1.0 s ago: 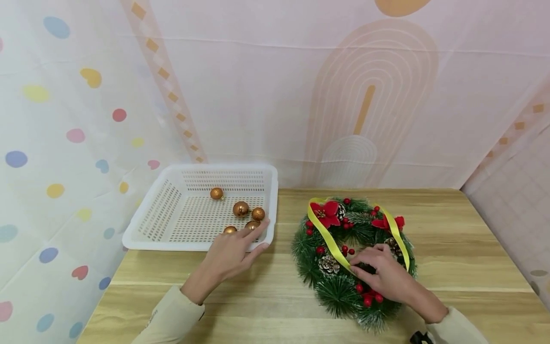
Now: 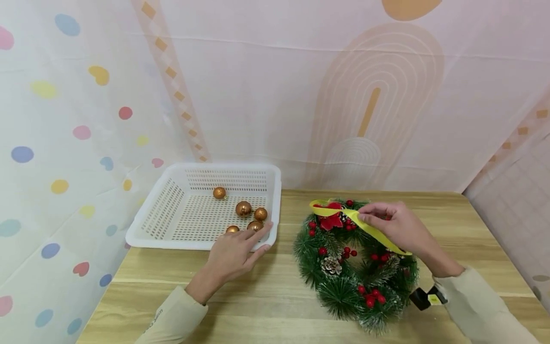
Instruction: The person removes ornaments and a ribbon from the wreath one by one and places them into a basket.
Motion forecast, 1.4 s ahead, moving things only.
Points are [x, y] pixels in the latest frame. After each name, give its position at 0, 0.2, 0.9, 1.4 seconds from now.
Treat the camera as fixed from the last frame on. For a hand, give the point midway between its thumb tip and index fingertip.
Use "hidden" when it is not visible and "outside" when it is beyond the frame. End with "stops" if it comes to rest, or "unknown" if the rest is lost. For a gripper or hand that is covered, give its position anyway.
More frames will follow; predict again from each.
yellow ribbon: [358, 219] [354, 204] [346, 154] [344, 127]
right hand: [344, 217] [342, 201] [333, 149] [330, 124]

